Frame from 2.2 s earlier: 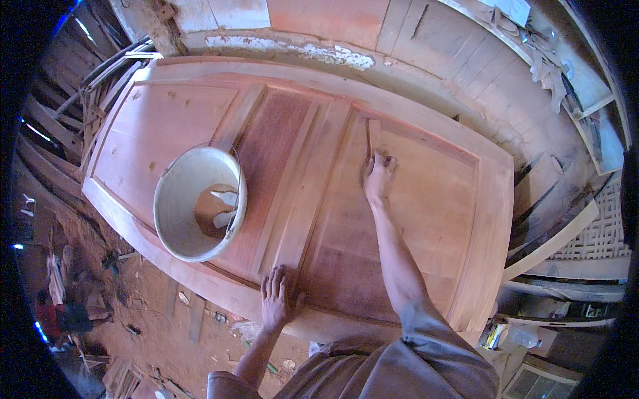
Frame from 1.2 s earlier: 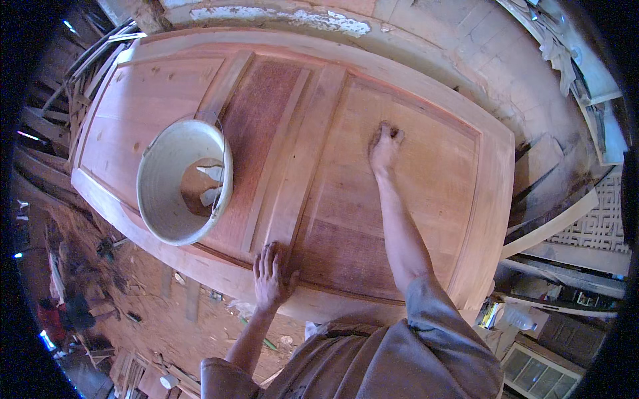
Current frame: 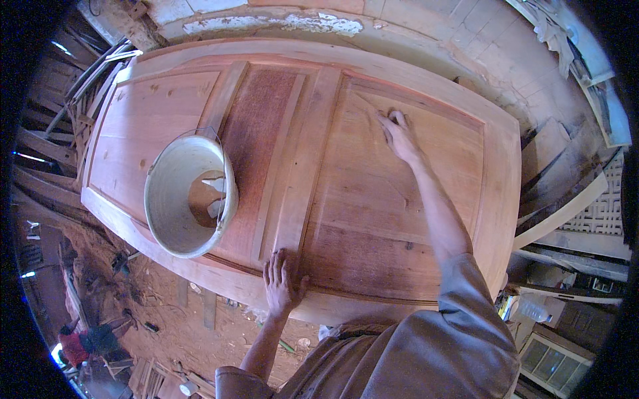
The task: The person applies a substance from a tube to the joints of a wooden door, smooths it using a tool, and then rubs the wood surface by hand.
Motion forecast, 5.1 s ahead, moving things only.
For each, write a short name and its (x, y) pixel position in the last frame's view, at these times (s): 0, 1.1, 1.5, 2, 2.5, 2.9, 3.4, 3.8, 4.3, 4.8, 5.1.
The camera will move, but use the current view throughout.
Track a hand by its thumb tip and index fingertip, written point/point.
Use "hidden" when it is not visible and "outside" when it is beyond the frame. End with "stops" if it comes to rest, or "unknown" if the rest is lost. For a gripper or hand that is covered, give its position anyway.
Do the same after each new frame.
flat wooden spatula stick: (377, 111) (379, 96) (362, 168) (369, 117) (381, 101) (366, 130) (380, 102) (423, 161) (393, 180) (430, 162) (417, 174)
right hand: (388, 129)/(381, 116) (390, 113)/(389, 96) (383, 187)/(366, 173) (388, 141)/(374, 124) (389, 123)/(383, 108) (385, 149)/(374, 134) (393, 120)/(386, 106) (427, 181)/(428, 164) (398, 206)/(395, 185) (432, 182)/(434, 165) (412, 192)/(414, 175)

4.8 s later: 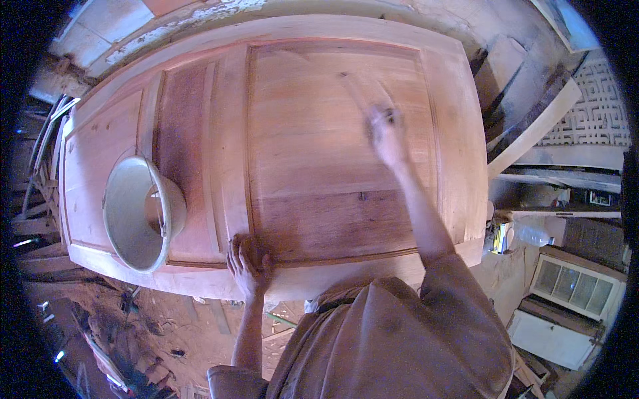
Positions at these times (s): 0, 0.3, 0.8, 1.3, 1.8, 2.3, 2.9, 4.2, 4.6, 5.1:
flat wooden spatula stick: (363, 104) (353, 120) (422, 122) (406, 228) (431, 190) (424, 185) (380, 176) (352, 263) (367, 278) (359, 284)
left hand: (267, 254)/(242, 239) (266, 255)/(241, 239) (266, 252)/(241, 237) (265, 249)/(241, 235) (267, 247)/(242, 235) (265, 247)/(238, 235) (268, 247)/(240, 233) (142, 257)/(150, 238) (220, 272)/(212, 261) (172, 259)/(178, 241)
right hand: (372, 124)/(370, 106) (354, 140)/(349, 122) (421, 120)/(418, 113) (419, 228)/(406, 220) (424, 201)/(433, 189) (416, 197)/(421, 186) (373, 192)/(383, 179) (346, 283)/(347, 272) (373, 284)/(367, 271) (365, 289)/(358, 279)

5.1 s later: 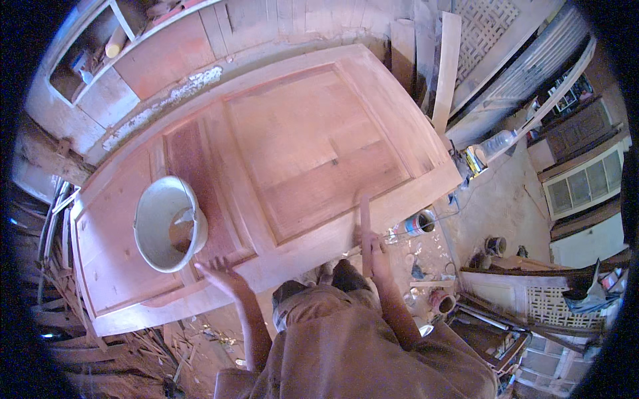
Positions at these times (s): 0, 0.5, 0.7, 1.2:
flat wooden spatula stick: (365, 236) (397, 154) (381, 119) (380, 90)
left hand: (198, 266)/(201, 260) (241, 274)/(221, 275) (279, 270)/(248, 268) (283, 280)/(248, 268)
right hand: (372, 236)/(363, 234) (401, 164)/(401, 151) (393, 135)/(389, 124) (386, 99)/(382, 92)

